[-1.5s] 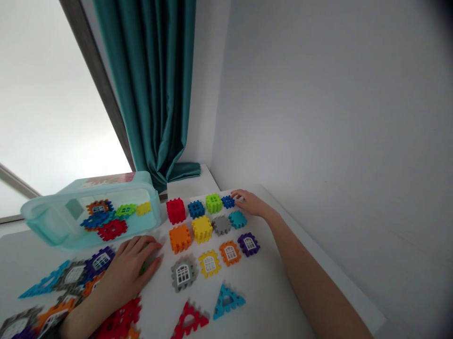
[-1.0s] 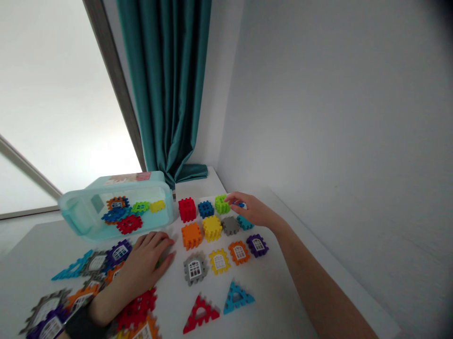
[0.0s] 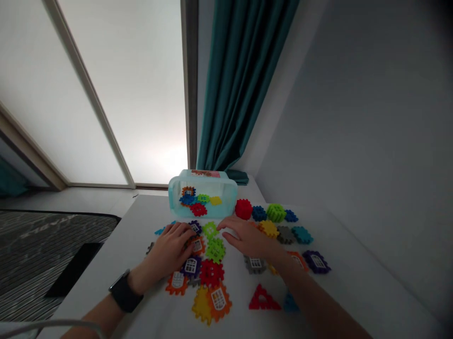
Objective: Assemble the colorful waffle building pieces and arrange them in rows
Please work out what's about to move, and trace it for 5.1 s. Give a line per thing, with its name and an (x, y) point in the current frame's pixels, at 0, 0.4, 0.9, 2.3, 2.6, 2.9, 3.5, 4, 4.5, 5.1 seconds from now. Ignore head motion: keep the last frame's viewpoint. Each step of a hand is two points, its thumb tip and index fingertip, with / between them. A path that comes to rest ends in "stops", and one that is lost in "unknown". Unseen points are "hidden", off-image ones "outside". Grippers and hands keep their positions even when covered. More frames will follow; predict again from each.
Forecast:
teal square waffle piece: hidden hidden hidden (193, 233) (192, 234) (188, 235) (188, 237) (187, 237) (193, 245) (215, 241)
blue square waffle pieces: (188, 200) (188, 200) (187, 203) (186, 226) hidden hidden hidden hidden hidden hidden
left hand: (192, 244)/(196, 238) (179, 244)/(184, 239) (176, 245)/(182, 240) (184, 247)/(184, 233) (182, 242)/(183, 240) (177, 238)/(180, 237) (185, 251)/(182, 231) (183, 250)/(181, 230) (188, 256)/(187, 236) (208, 252)/(209, 231)
right hand: (224, 234)/(216, 232) (202, 219)/(196, 213) (191, 212)/(189, 202) (195, 234)/(191, 232) (195, 237)/(192, 229) (193, 236)/(190, 235) (191, 240)/(196, 250) (199, 248)/(191, 244) (204, 254)/(198, 248) (226, 255)/(220, 243)

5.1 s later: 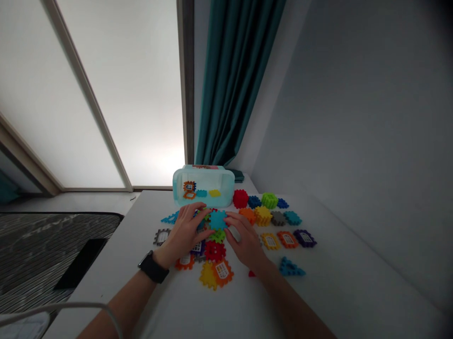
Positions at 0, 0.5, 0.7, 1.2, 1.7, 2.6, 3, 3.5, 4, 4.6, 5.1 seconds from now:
teal square waffle piece: (218, 220) (215, 226) (215, 227) (218, 227) (217, 233) (218, 228) (218, 231) (217, 231) (246, 228) (300, 218) (295, 214)
left hand: (212, 230)/(212, 212) (209, 236)/(209, 217) (209, 235)/(210, 218) (209, 229)/(211, 233) (211, 244)/(215, 225) (212, 236)/(213, 223) (214, 241)/(213, 222) (214, 241)/(212, 224) (234, 241)/(238, 225) (268, 246)/(271, 248) (284, 248)/(289, 248)
right hand: (228, 231)/(222, 221) (225, 235)/(218, 229) (225, 235)/(218, 229) (228, 227)/(224, 225) (225, 227)/(221, 225) (225, 230)/(220, 224) (224, 229)/(220, 218) (224, 241)/(216, 227) (252, 237)/(243, 225) (309, 227)/(304, 219) (303, 219)/(297, 211)

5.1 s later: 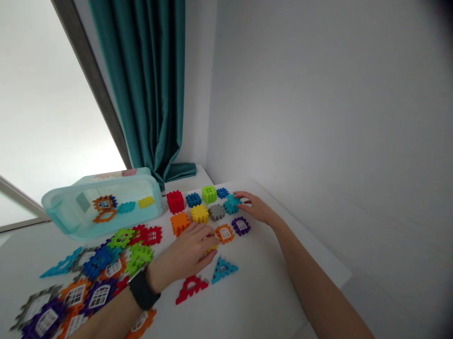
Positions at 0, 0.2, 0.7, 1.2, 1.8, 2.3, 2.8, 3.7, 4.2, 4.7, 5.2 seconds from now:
red square waffle piece: (132, 288) (132, 288) (132, 288) (132, 288) (132, 288) (132, 288) (132, 288) (132, 288) (132, 288) (121, 286) (106, 295)
left hand: (214, 252)/(219, 249) (214, 249)/(220, 250) (214, 249)/(220, 249) (214, 249)/(219, 249) (213, 248)/(219, 249) (213, 246)/(217, 246) (196, 244)/(199, 242) (115, 295)/(115, 289) (122, 308)/(124, 283) (109, 305)/(104, 283) (103, 310)/(90, 289)
right hand: (239, 206)/(233, 199) (238, 209)/(232, 201) (237, 210)/(230, 204) (237, 211)/(229, 203) (236, 211)/(229, 203) (237, 213)/(230, 207) (217, 231)/(209, 226) (147, 273)/(141, 270) (147, 276)/(138, 274) (148, 278)/(129, 270) (123, 305)/(108, 281)

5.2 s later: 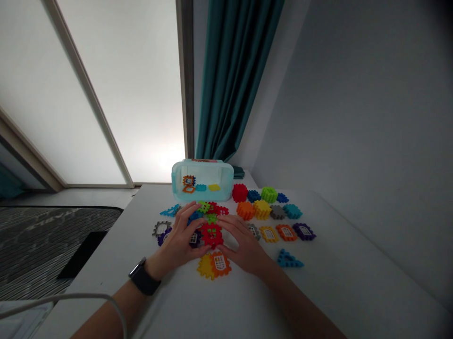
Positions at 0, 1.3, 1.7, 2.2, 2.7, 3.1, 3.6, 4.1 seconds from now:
left hand: (208, 243)/(207, 225) (205, 240)/(206, 221) (205, 242)/(208, 222) (206, 236)/(205, 232) (200, 230)/(205, 225) (201, 233)/(207, 229) (208, 246)/(209, 226) (206, 243)/(210, 227)
right hand: (219, 245)/(215, 225) (225, 240)/(216, 226) (224, 242)/(215, 228) (225, 240)/(218, 232) (225, 238)/(218, 233) (223, 245)/(214, 236) stops

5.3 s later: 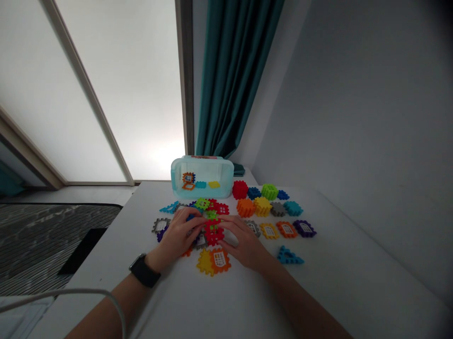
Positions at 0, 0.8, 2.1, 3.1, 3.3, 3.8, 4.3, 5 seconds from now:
red square waffle piece: (214, 231) (216, 230) (214, 227) (214, 228) (214, 227) (219, 222) (243, 206) (243, 185)
left hand: (200, 226)/(207, 223) (207, 230)/(209, 234) (211, 233)/(209, 232) (210, 238)/(209, 220) (210, 237)/(208, 219) (215, 235)/(212, 217) (224, 219)/(227, 204) (226, 221)/(231, 213)
right hand: (221, 239)/(215, 227) (224, 230)/(219, 230) (227, 230)/(222, 230) (219, 238)/(216, 228) (221, 237)/(216, 228) (225, 232)/(219, 223) (247, 215)/(241, 206) (252, 189)/(248, 184)

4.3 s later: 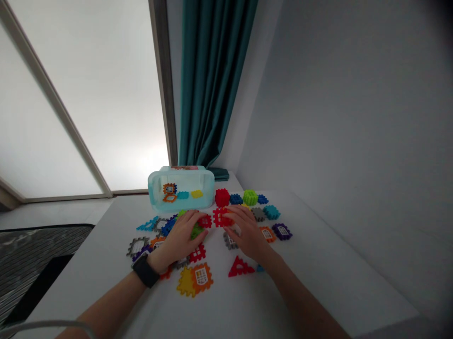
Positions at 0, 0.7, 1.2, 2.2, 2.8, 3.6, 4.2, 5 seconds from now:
red square waffle piece: (222, 218) (224, 193) stops
lime green square waffle piece: (183, 215) (183, 215) (183, 215) (183, 215) (183, 215) (185, 218) (188, 222) (202, 214)
left hand: (205, 232)/(208, 216) (208, 234)/(213, 224) (207, 236)/(212, 227) (208, 236)/(212, 228) (208, 235)/(212, 228) (180, 223)/(184, 220) (182, 228)/(183, 226) (195, 220)/(196, 219)
right hand: (227, 226)/(221, 217) (233, 198)/(229, 192) (227, 196)/(223, 191) (227, 197)/(223, 193) (228, 197)/(224, 192) (205, 232)/(200, 229) (205, 236)/(201, 234) (214, 211)/(210, 211)

